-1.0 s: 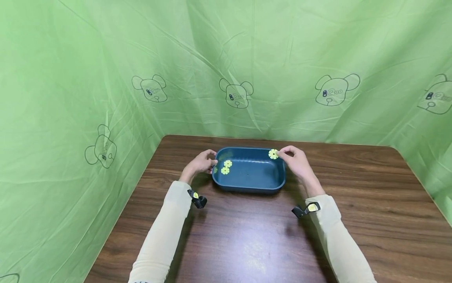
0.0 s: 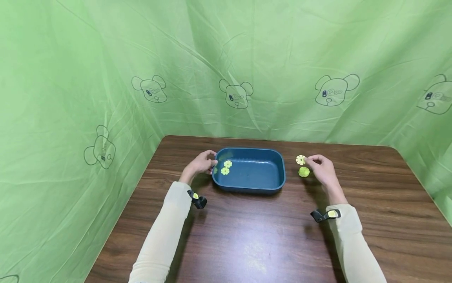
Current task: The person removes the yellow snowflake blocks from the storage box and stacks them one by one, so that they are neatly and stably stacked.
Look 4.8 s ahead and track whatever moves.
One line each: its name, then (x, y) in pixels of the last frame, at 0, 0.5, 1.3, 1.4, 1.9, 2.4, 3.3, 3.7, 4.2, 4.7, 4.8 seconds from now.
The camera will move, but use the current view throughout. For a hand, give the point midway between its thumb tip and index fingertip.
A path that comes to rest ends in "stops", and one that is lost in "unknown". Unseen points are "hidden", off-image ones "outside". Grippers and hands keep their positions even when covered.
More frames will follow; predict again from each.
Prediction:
yellow snowflake block: (301, 160) (306, 169) stops
right hand: (307, 159) (312, 168) (314, 167) (314, 165) (303, 156) (285, 153) (255, 157) (245, 161) (233, 166) (226, 171) (225, 171)

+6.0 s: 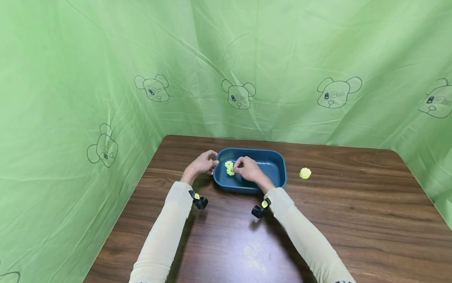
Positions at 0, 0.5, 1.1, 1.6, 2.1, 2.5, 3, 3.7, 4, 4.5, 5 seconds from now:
yellow snowflake block: (231, 171) (239, 163) (257, 156) (272, 155) (285, 155) (296, 157) (305, 164) (306, 171) stops
right hand: (232, 170) (242, 162) (261, 155) (276, 154) (290, 155) (302, 157) (311, 164) (313, 171) (316, 170) (309, 161) (289, 157)

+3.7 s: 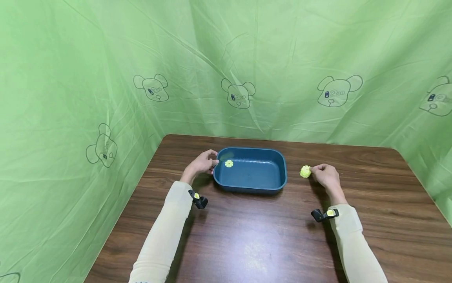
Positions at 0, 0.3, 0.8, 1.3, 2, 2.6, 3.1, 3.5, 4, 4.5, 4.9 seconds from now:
right hand: (314, 170) (317, 169) (309, 160) (289, 156) (262, 157) (241, 161) (234, 162) (229, 163) (228, 166) (228, 173) (229, 173)

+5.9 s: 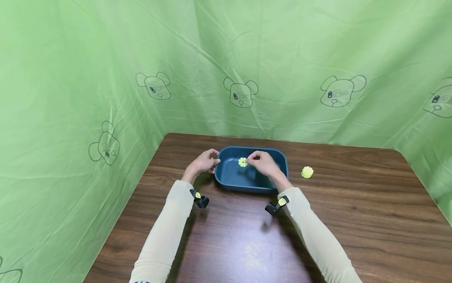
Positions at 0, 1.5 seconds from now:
yellow snowflake block: (243, 162) (303, 163)
right hand: (246, 161) (309, 164)

